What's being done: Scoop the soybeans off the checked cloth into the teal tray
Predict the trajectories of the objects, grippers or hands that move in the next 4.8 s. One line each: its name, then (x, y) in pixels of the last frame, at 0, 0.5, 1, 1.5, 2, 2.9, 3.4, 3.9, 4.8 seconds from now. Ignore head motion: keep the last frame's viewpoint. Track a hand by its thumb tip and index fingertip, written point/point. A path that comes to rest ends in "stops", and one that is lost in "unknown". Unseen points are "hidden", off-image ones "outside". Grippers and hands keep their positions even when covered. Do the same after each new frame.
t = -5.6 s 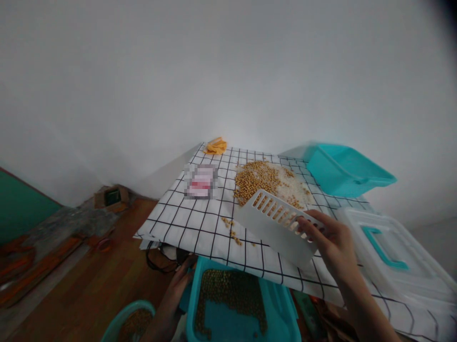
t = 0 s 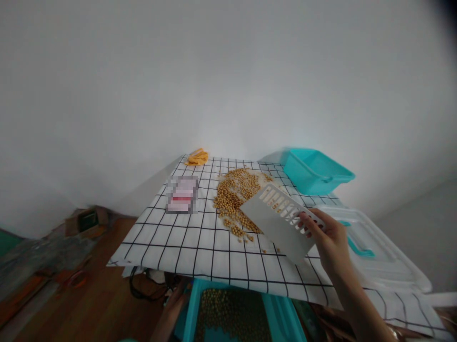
white slotted plastic scraper: (280, 221) (266, 226) (281, 230) (296, 246) (295, 251) (282, 259) (296, 244) (285, 244) (276, 237)
left hand: (192, 282)/(202, 276) (197, 307)/(198, 281) unknown
right hand: (298, 213)/(296, 219) (282, 216)/(281, 220) (296, 218)/(294, 225) (313, 229)/(312, 237) (311, 232)/(310, 240) (296, 238)/(297, 252) (314, 229)/(313, 239) (301, 228)/(300, 233) (292, 224)/(292, 232)

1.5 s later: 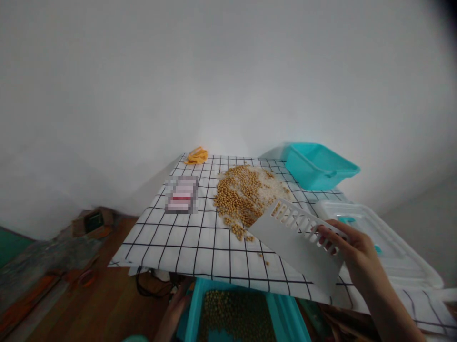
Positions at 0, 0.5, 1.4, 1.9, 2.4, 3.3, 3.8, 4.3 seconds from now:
white slotted plastic scraper: (298, 243) (296, 248) (282, 257) (297, 241) (286, 242) (276, 234) (273, 237) (271, 239)
small bunch of soybeans: (239, 232) (239, 232) (239, 232) (239, 232) (239, 232) (236, 238) (235, 241) (234, 245)
right hand: (314, 226)/(314, 234) (313, 229)/(312, 237) (297, 235)/(298, 249) (316, 226)/(315, 236) (302, 225)/(301, 230) (292, 221)/(293, 229) (288, 221)/(289, 231) (285, 225)/(286, 233)

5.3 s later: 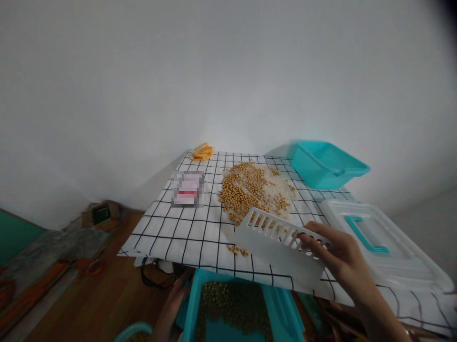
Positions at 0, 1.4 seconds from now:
white slotted plastic scraper: (280, 246) (275, 275)
right hand: (298, 233)/(296, 244) (293, 255)/(289, 261)

